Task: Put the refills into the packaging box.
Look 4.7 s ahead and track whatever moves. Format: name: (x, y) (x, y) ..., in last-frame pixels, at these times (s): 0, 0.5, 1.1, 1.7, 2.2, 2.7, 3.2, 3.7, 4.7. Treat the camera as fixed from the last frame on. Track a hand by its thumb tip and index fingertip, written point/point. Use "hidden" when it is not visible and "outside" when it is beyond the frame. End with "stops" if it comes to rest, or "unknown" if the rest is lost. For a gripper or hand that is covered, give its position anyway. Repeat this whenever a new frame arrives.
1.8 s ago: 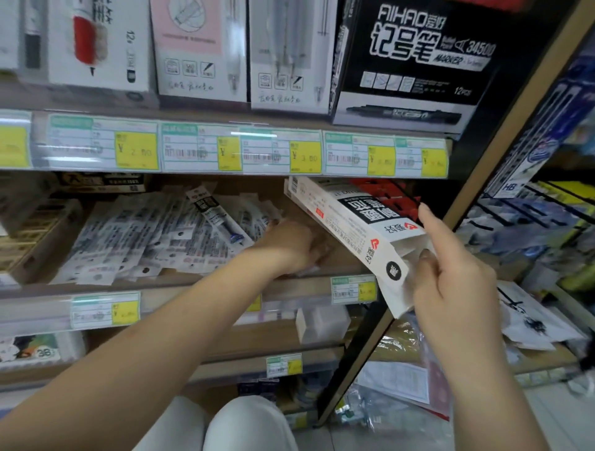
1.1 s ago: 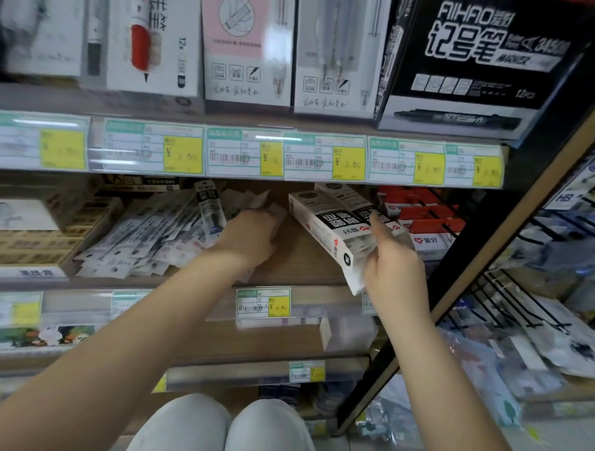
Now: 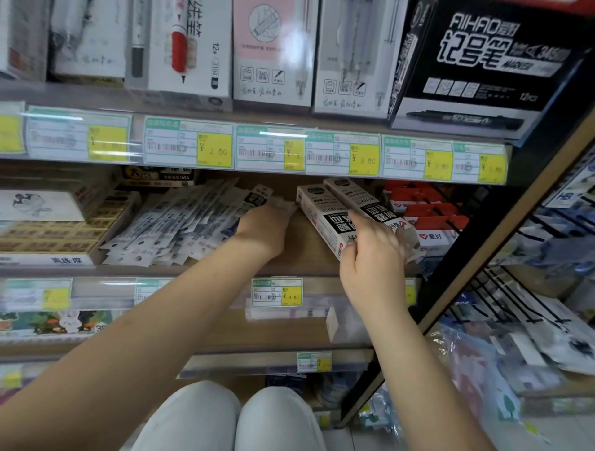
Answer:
bunch of pen refill packets: (265, 203) (259, 199) (283, 197) (283, 300) (276, 295) (260, 299) (257, 294) (305, 278) (359, 275)
single pen refill packet: hidden hidden hidden hidden hidden hidden (209, 225) (209, 225) (244, 216)
left hand: (269, 230)/(275, 215) (257, 220)/(270, 205) (262, 206)/(268, 196) (286, 266)/(289, 244) (270, 289)/(293, 301) (259, 292)/(273, 292) (261, 290)/(272, 282) (258, 250)/(270, 255) (232, 240)/(231, 241)
right hand: (353, 239)/(349, 213) (354, 244)/(346, 221) (336, 242)/(339, 213) (282, 300)/(277, 309) (269, 318)/(257, 305) (264, 314)/(246, 307) (258, 321)/(246, 305) (297, 297)/(287, 290) (346, 291)/(338, 284)

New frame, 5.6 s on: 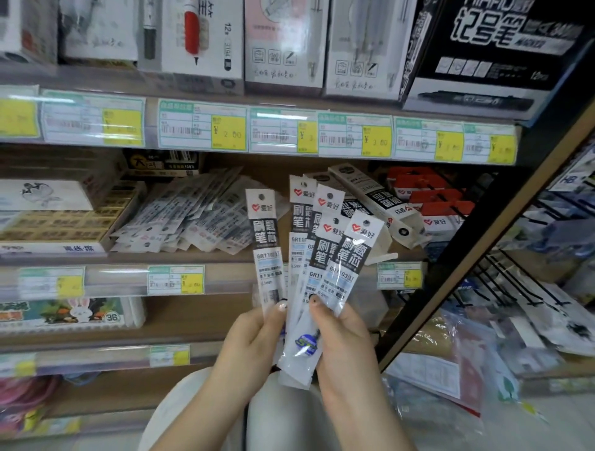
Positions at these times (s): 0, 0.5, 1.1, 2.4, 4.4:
white and black refill box: (358, 210) (358, 210) (358, 210) (358, 210) (384, 292)
bunch of pen refill packets: (324, 274) (318, 287) (303, 292) (292, 338) (416, 325)
single pen refill packet: (267, 256) (286, 260) (280, 260) hidden hidden
left hand: (288, 296)/(309, 322) (304, 317)/(320, 328) (296, 325)/(315, 327) (313, 342)/(304, 326) (374, 347)/(358, 341)
right hand: (305, 292)/(295, 280) (304, 306)/(293, 292) (292, 313)/(283, 305) (287, 341)/(272, 348) (396, 312)/(396, 306)

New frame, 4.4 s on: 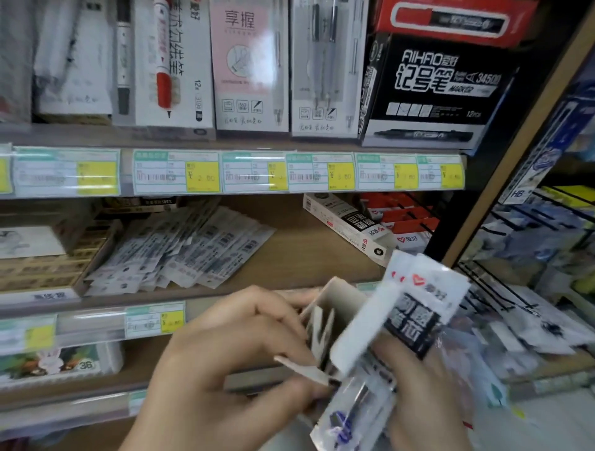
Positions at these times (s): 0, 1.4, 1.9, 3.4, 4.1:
white and black refill box: (335, 335) (296, 374) (297, 368) (287, 411) (293, 415)
bunch of pen refill packets: (395, 344) (337, 352) (341, 373) (379, 352) (371, 316)
left hand: (345, 377)/(331, 373) (274, 403)/(279, 362) (282, 410)/(267, 363) (275, 421)/(295, 413) (271, 404)/(303, 387)
right hand: (375, 333)/(376, 327) (309, 367)/(307, 345) (302, 375)/(302, 365) (369, 335)/(355, 325) (355, 303)/(347, 296)

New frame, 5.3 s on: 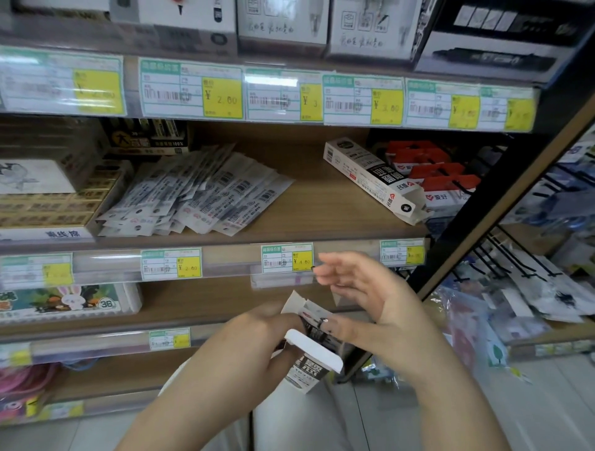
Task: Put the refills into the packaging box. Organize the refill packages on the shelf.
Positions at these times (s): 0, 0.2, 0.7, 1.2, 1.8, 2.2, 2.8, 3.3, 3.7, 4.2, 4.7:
white and black refill box: (310, 349) (311, 354) (339, 321) (335, 229) (337, 210) stops
bunch of pen refill packets: (318, 325) (321, 320) (332, 302) (338, 225) hidden hidden hidden hidden hidden hidden hidden
second bunch of pen refill packets: (240, 195) (240, 195) (240, 195) (240, 195) (253, 184) (258, 184) (264, 189) (264, 180) (271, 164) (291, 167) (291, 287)
left hand: (302, 342)/(307, 340) (308, 346)/(312, 342) (306, 338)/(326, 322) (303, 256)/(330, 228) (251, 212)/(238, 200) (214, 194)/(225, 187) (267, 215)/(251, 206) (243, 201)/(244, 192) (235, 188)/(233, 186) (237, 191)/(241, 181) (273, 319)/(290, 314)
right hand: (313, 326)/(313, 262) (312, 324)/(309, 328) (320, 295)/(320, 286) (359, 244)/(348, 187) (377, 245)/(356, 204) (392, 250)/(368, 207) (395, 258)/(372, 215) (393, 260)/(369, 221) (391, 262)/(369, 223) (382, 254)/(364, 217) (327, 264)/(326, 247)

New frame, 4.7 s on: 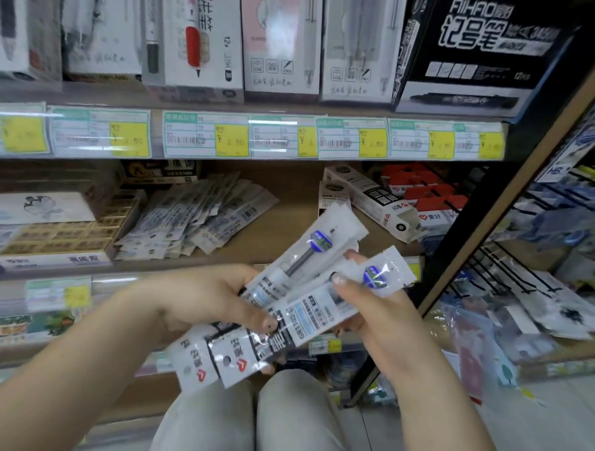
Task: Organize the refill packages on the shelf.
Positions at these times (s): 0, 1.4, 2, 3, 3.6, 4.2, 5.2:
second bunch of pen refill packets: (293, 302) (338, 288) (270, 267) (337, 296) (318, 299) (297, 299) (304, 312)
left hand: (277, 333)/(293, 329) (310, 318)/(308, 303) (268, 245)/(269, 237) (316, 279)/(334, 276) (289, 278)/(300, 278) (316, 307)/(308, 284) (280, 292)/(286, 289)
right hand: (324, 281)/(325, 266) (363, 265)/(359, 250) (395, 286)/(356, 283) (302, 321)/(308, 287) (333, 318)/(325, 314) (289, 339)/(290, 311) (341, 318)/(320, 324)

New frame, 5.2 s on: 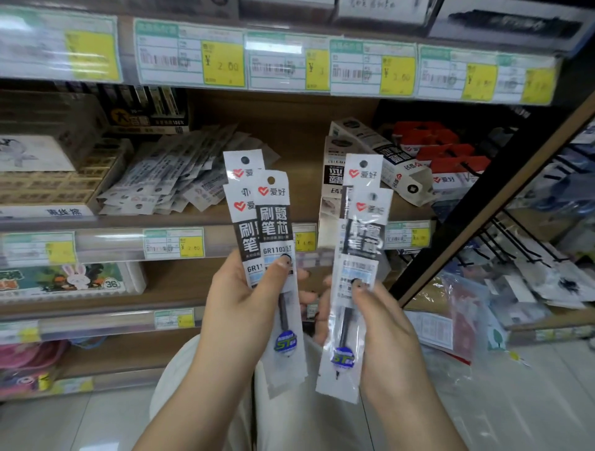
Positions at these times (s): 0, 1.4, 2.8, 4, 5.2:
second bunch of pen refill packets: (307, 274) (279, 259) (338, 312) (435, 291) (445, 280)
left hand: (279, 253)/(287, 249) (289, 250)/(293, 239) (330, 339)/(330, 316) (371, 314)/(378, 312) unknown
right hand: (345, 282)/(322, 287) (284, 315)/(277, 304) (312, 310)/(331, 293) (384, 301)/(360, 286) (369, 281)/(369, 268)

